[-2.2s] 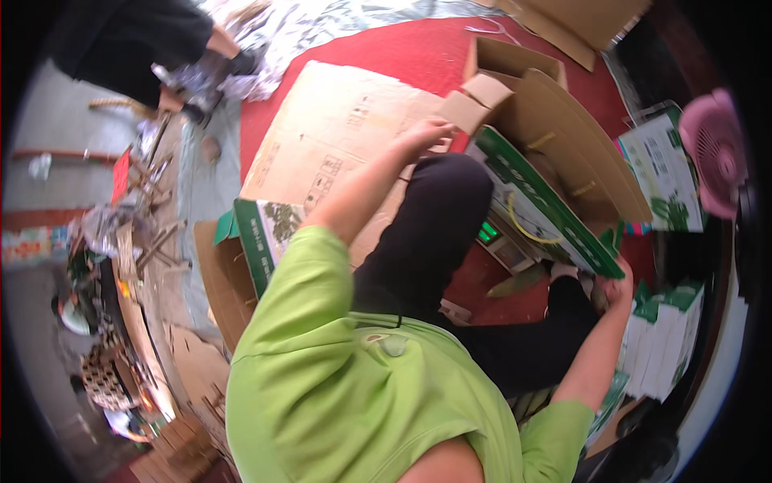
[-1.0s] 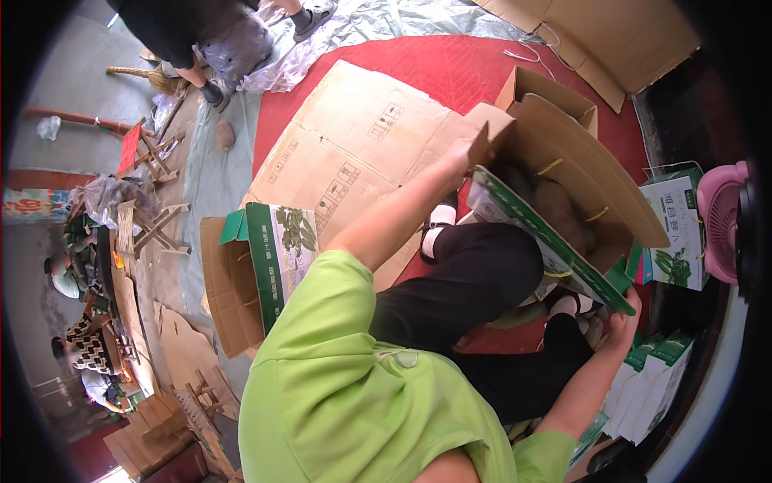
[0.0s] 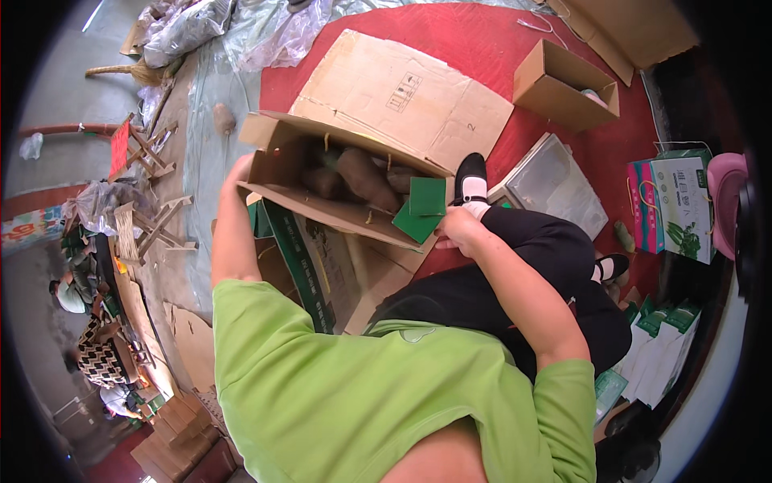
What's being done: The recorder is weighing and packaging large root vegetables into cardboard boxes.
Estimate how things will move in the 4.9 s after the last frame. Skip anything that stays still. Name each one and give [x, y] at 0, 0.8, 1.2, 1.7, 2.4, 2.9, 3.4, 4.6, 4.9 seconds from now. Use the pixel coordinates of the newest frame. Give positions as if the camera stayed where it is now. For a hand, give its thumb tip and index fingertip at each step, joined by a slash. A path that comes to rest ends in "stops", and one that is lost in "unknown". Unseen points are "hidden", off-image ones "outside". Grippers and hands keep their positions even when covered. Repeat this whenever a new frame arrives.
green and white cardboard gift box: [341, 181] [329, 183] [349, 174] [347, 171] [348, 174] [349, 175] [309, 234] hidden hidden
green and white cardboard gift box: [308, 266] [290, 281] [296, 273] [282, 304] [317, 253] stops
left hand: [264, 148]/[273, 151] [250, 207]/[256, 198] [257, 208]/[250, 211] [209, 260]/[212, 264] [250, 161]/[267, 155] [268, 153]/[278, 146] [234, 212]/[246, 203] [501, 132]/[508, 118] [623, 249]/[634, 250]
right hand: [442, 213]/[433, 211] [436, 208]/[433, 205] [447, 205]/[448, 204] [446, 199]/[445, 197] [443, 207]/[439, 192] [439, 211]/[440, 191] [374, 267]/[386, 250] [661, 291]/[664, 273] [601, 374]/[605, 374]

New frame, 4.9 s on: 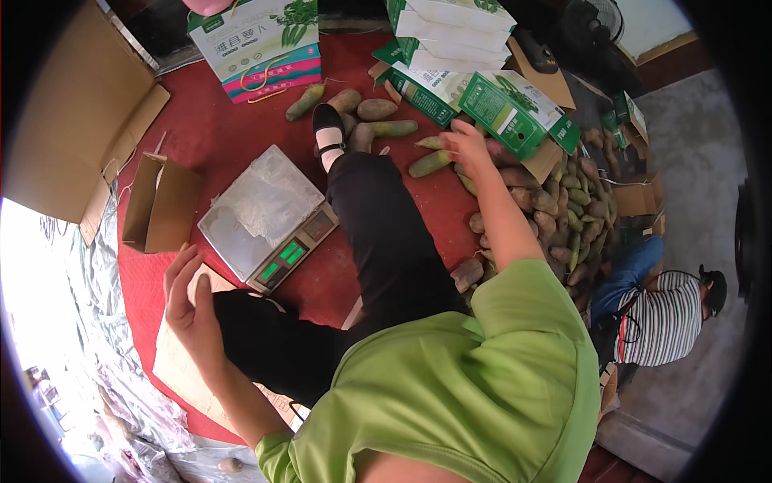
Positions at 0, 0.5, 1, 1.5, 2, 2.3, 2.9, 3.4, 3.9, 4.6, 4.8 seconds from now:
green and white cardboard gift box: [516, 117] [515, 111] [514, 107] [510, 87] [239, 99] [165, 192] [194, 231] [188, 233] [205, 196] [205, 182] [192, 194]
left hand: [203, 277]/[200, 257] [245, 264]/[241, 249] [254, 264]/[250, 249] [254, 267]/[247, 254] [217, 270]/[196, 251] [201, 279]/[157, 262] [199, 268]/[191, 251] [216, 267]/[217, 267] [217, 271]/[205, 251] [219, 269]/[217, 263] [220, 267]/[218, 262]
right hand: [445, 134]/[452, 121] [498, 135]/[513, 134] [532, 117]/[528, 114] [567, 62]/[555, 52] [311, 102]/[311, 70] [273, 188]/[266, 170] [309, 159]/[302, 158] [320, 77]/[310, 68] [382, 208]/[384, 204] [379, 206]/[379, 209] [389, 205]/[387, 210]

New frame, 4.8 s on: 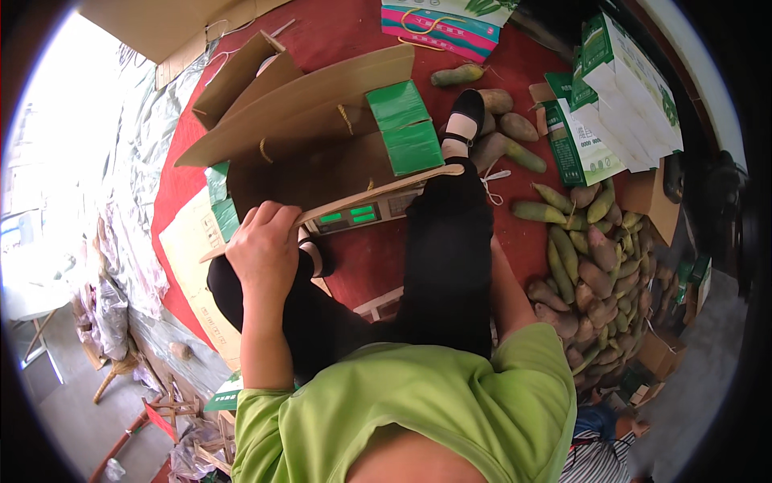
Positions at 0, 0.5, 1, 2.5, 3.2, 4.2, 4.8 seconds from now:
green and white cardboard gift box: [320, 151] [314, 158] [309, 149] [353, 141] [354, 144] [337, 154] [336, 135]
long green radish: hidden [530, 156] [315, 164] hidden hidden hidden hidden
brown sweet potato: [503, 332] [503, 332] [503, 332] [503, 332] [497, 327] [518, 133] hidden
left hand: [295, 219]/[296, 214] [296, 218]/[302, 215] [301, 212]/[302, 212] [292, 200]/[286, 195] [292, 203]/[290, 197] [306, 218]/[306, 214] [302, 216]/[304, 209]
right hand: [477, 225]/[471, 226] [548, 188]/[548, 155] [334, 184]/[341, 156] [538, 305]/[544, 304] [479, 334]/[476, 319] [499, 160]/[527, 83] [337, 157]/[331, 139]

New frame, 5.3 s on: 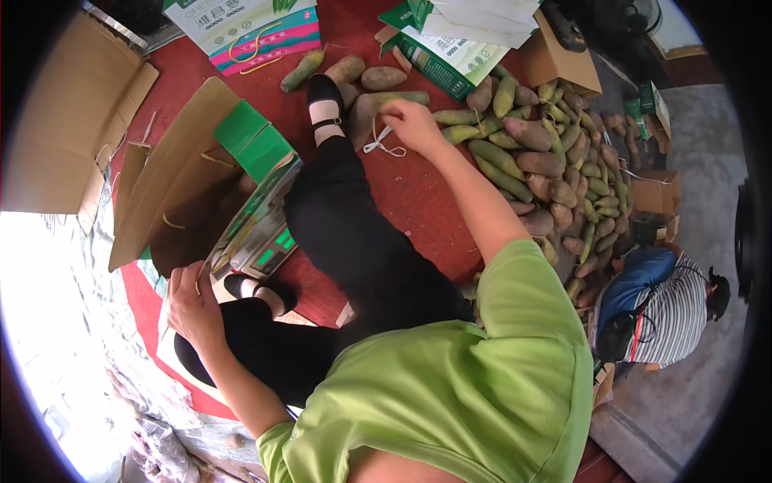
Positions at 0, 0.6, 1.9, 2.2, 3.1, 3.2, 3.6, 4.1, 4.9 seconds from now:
green and white cardboard gift box: [207, 187] [216, 178] [197, 211] [194, 212] [205, 189] [206, 188] [215, 194] [217, 196] [199, 201]
long green radish: [464, 133] [446, 140] [398, 96] [263, 147] [224, 204] stops
long green radish: [405, 98] [405, 98] [405, 98] [405, 98] [405, 98] [405, 98] [398, 100] [388, 105] [412, 148]
left hand: [203, 267]/[201, 265] [199, 276]/[196, 270] [212, 275]/[210, 272] [214, 272]/[211, 270] [208, 278]/[203, 271] [207, 278]/[203, 271] [207, 288]/[201, 279] [206, 283]/[198, 278] [216, 277]/[207, 275]
right hand: [387, 117]/[384, 111] [432, 146]/[439, 152] [422, 123]/[412, 115] [264, 138]/[256, 124] [400, 92]/[399, 86] [413, 110]/[413, 104] [418, 112]/[417, 103] [408, 113]/[405, 98] [423, 183]/[426, 176]

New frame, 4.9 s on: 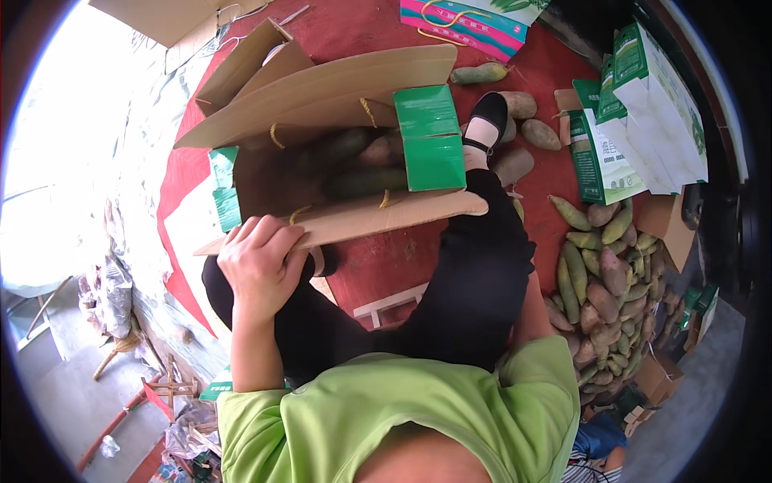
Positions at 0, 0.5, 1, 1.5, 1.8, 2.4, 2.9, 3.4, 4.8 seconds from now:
green and white cardboard gift box: [335, 151] [315, 163] [303, 168] [336, 173] [353, 168] [355, 155] [339, 147] [351, 170] [304, 177]
long green radish: [519, 211] [546, 152] [290, 188] hidden hidden hidden hidden hidden hidden
yellowish green radish: hidden hidden hidden hidden hidden [531, 372] [531, 372] [530, 374] [509, 407]
left hand: [304, 242]/[297, 235] [310, 238]/[303, 238] [309, 236]/[302, 232] [307, 230]/[299, 225] [306, 224]/[297, 216] [288, 215]/[280, 207] [278, 213]/[269, 206] [300, 214]/[290, 205] [314, 245]/[307, 240]
right hand: [506, 246]/[511, 241] [549, 203]/[568, 163] [349, 165]/[341, 153] [541, 199]/[542, 175] [537, 285]/[537, 279] [501, 336]/[503, 335] [549, 351]/[562, 349] [546, 357]/[547, 358] [694, 264]/[700, 258]

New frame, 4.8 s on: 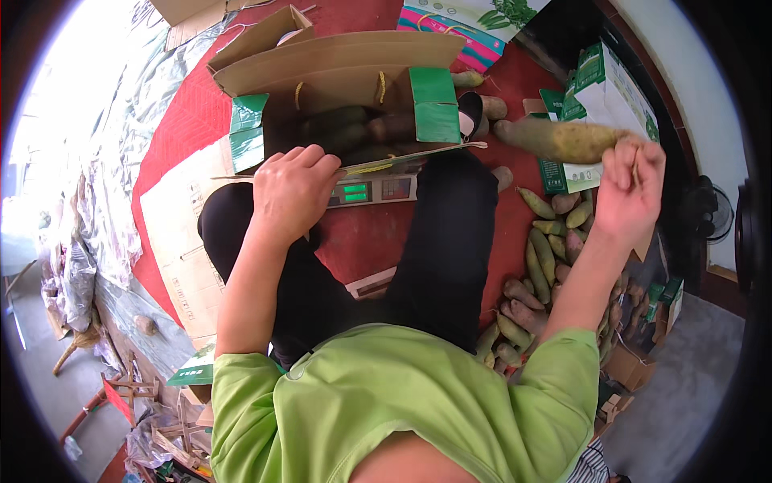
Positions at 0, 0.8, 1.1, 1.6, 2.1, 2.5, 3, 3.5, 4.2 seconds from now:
green and white cardboard gift box: [344, 109] [350, 108] [370, 115] [379, 105] [375, 105] [373, 113] [373, 116] [357, 109] [347, 112]
short green radish: [514, 332] [514, 332] [514, 332] [514, 332] [514, 332] [514, 332] [514, 332] [513, 325] [585, 131]
left hand: [339, 171]/[334, 166] [336, 166]/[331, 159] [333, 161]/[332, 151] [317, 154]/[315, 144] [310, 151]/[308, 139] [321, 153]/[317, 143] [337, 157]/[330, 149] [338, 165]/[335, 156] [341, 162]/[338, 155]
right hand: [646, 164]/[648, 155] [435, 94]/[421, 80] [540, 185]/[535, 176] [462, 311]/[463, 310] [485, 308]/[487, 307] [489, 302]/[487, 302] [490, 315]/[493, 311] [529, 313]/[530, 308] [636, 143]/[640, 146]

